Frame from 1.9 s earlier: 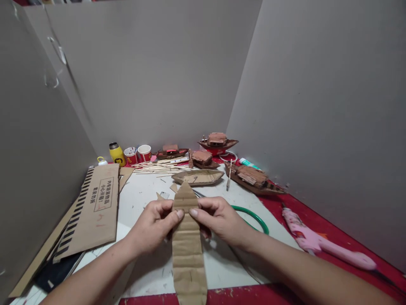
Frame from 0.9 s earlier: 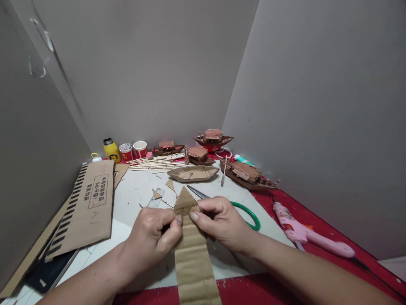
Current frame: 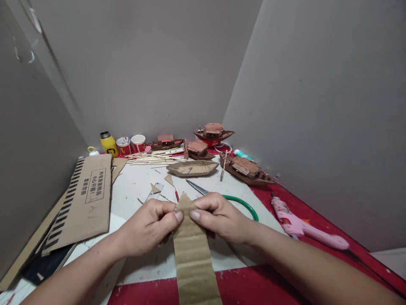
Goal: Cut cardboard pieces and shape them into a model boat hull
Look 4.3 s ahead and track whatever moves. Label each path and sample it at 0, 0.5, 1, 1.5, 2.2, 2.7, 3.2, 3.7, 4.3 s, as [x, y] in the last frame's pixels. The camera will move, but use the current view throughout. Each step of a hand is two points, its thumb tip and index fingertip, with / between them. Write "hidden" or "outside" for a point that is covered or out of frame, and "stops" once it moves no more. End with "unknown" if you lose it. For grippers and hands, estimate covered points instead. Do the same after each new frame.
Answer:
leaf-shaped corrugated cardboard piece: [192, 252] [196, 257] [193, 258] [191, 247] [190, 243] [183, 230] [183, 236] [151, 201] [121, 233]
left hand: [183, 213]/[168, 234] [181, 219]/[167, 234] [184, 216]/[168, 238] [174, 201]/[160, 223] [179, 206]/[175, 222] [183, 206]/[181, 222] [184, 206]/[188, 209] [143, 167]/[145, 167] [122, 179]/[129, 168]
right hand: [188, 215]/[207, 231] [191, 220]/[217, 227] [190, 218]/[212, 231] [184, 215]/[192, 229] [185, 206]/[201, 217] [182, 212]/[188, 219] [178, 216]/[186, 223] [238, 218]/[237, 213] [236, 217]/[239, 218]

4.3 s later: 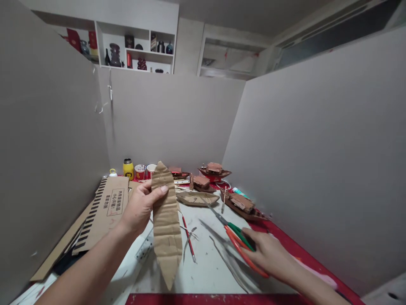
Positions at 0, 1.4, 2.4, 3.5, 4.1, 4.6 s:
leaf-shaped corrugated cardboard piece: [166, 219] [185, 239] [183, 242] [188, 250] [186, 244] [177, 237]
scissors with green and orange handles: [228, 229] [205, 243] [209, 252] [206, 248] [216, 233] [202, 245]
left hand: [170, 187]/[170, 182] [184, 200]/[184, 194] [183, 200]/[184, 196] [187, 201]/[189, 203] [178, 193]/[181, 194] [169, 186]/[171, 181]
right hand: [237, 242]/[240, 245] [207, 271]/[194, 258] [203, 263]/[199, 271] [198, 257]/[200, 267] [210, 240]/[211, 254] [205, 271]/[200, 264]

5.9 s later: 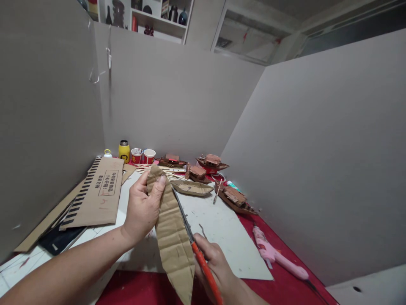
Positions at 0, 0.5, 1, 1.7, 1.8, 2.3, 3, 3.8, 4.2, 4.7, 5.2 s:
leaf-shaped corrugated cardboard piece: [173, 232] [174, 235] [175, 238] [180, 211] [184, 204] [159, 173] [166, 178] [167, 181] [168, 184] [172, 192] [171, 192]
scissors with green and orange handles: [193, 242] [192, 239] [196, 229] [216, 223] [222, 219] [199, 224] [196, 227] [196, 229] [197, 232] stops
left hand: [167, 176]/[165, 174] [171, 181]/[170, 177] [170, 179]/[170, 181] [189, 200]/[187, 203] [199, 210]/[197, 214] [174, 181]/[173, 177] [179, 187]/[181, 179] [180, 190]/[184, 184] [182, 190]/[184, 186] [181, 185]/[185, 184] [179, 183]/[181, 183]
right hand: [187, 253]/[191, 261] [187, 250]/[191, 258] [190, 239]/[197, 251] [196, 236]/[197, 234] [201, 230]/[201, 229] [205, 246]/[195, 240] [199, 245]/[193, 247] [195, 242]/[195, 249] [195, 241]/[198, 252] [192, 240]/[190, 247] [190, 240]/[195, 252]

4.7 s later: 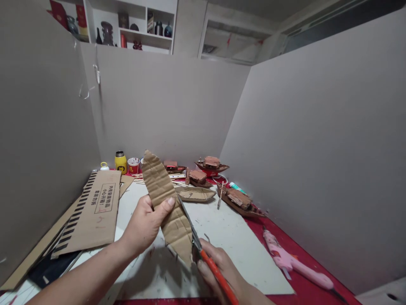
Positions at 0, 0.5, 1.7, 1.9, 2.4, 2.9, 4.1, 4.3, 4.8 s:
leaf-shaped corrugated cardboard piece: [169, 206] [167, 206] [175, 226] [176, 228] [179, 234] [182, 238] [179, 223] [178, 217] [145, 180]
scissors with green and orange handles: [199, 247] [199, 248] [199, 251] [201, 254] [204, 256] [205, 253] [222, 233] [224, 229] [198, 241]
left hand: [177, 197]/[182, 195] [175, 195]/[178, 194] [179, 200]/[179, 201] [177, 199]/[178, 201] [179, 204]/[181, 204] [177, 201]/[178, 205] [185, 208]/[184, 211] [196, 220]/[195, 221] [164, 188]/[163, 183]
right hand: [197, 259]/[196, 266] [195, 259]/[202, 272] [191, 265]/[195, 269] [194, 266]/[196, 275] [198, 265]/[188, 267] [194, 266]/[188, 263] [205, 250]/[204, 249] [207, 245]/[205, 249] [201, 272]/[201, 264]

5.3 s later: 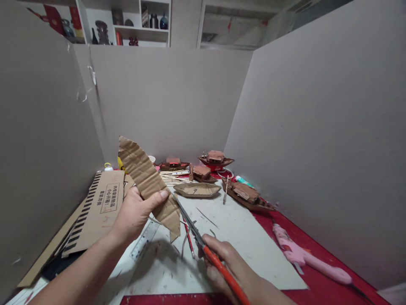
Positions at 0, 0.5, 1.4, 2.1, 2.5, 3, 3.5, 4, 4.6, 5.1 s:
leaf-shaped corrugated cardboard piece: [150, 186] [151, 187] [161, 193] [161, 193] [162, 194] [163, 193] [163, 193] [169, 201] [177, 212] [146, 183]
left hand: [168, 191]/[168, 184] [169, 191]/[169, 184] [177, 199]/[178, 194] [178, 199]/[180, 186] [174, 195]/[179, 187] [178, 199]/[183, 189] [180, 199]/[185, 191] [178, 198]/[184, 194] [185, 204]/[188, 203] [162, 188]/[160, 181]
right hand: [202, 268]/[205, 266] [198, 260]/[214, 269] [203, 250]/[209, 260] [197, 255]/[209, 265] [199, 253]/[205, 262] [200, 256]/[203, 263] [199, 256]/[208, 269] [197, 256]/[202, 264] [201, 249]/[207, 261] [206, 261]/[207, 262]

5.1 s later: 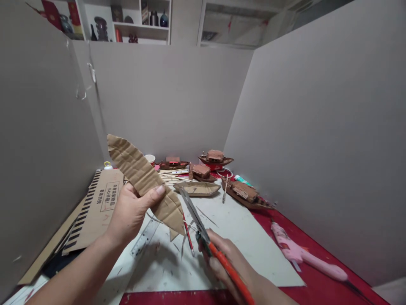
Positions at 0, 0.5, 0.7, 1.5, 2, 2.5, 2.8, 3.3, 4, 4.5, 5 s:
leaf-shaped corrugated cardboard piece: [146, 181] [141, 179] [141, 180] [147, 182] [159, 193] [188, 254] [179, 234] [174, 206] [149, 191] [153, 192] [159, 199]
scissors with green and orange handles: [206, 239] [203, 244] [202, 245] [200, 243] [211, 225] [257, 200] [243, 206] [224, 215] [200, 238] [198, 238] [203, 241]
left hand: [163, 186]/[161, 179] [163, 187]/[159, 181] [166, 190]/[163, 182] [170, 193]/[168, 187] [178, 203]/[178, 194] [190, 272]/[197, 267] [183, 207]/[193, 228] [184, 203]/[183, 201] [158, 190]/[158, 185] [164, 191]/[164, 180] [169, 195]/[169, 185]
right hand: [206, 258]/[206, 259] [201, 264]/[210, 270] [202, 265]/[211, 272] [196, 262]/[208, 265] [206, 233]/[211, 246] [234, 211]/[231, 208] [221, 217]/[227, 217] [209, 225]/[215, 227] [202, 261]/[205, 258] [199, 260]/[207, 265] [200, 253]/[211, 262]

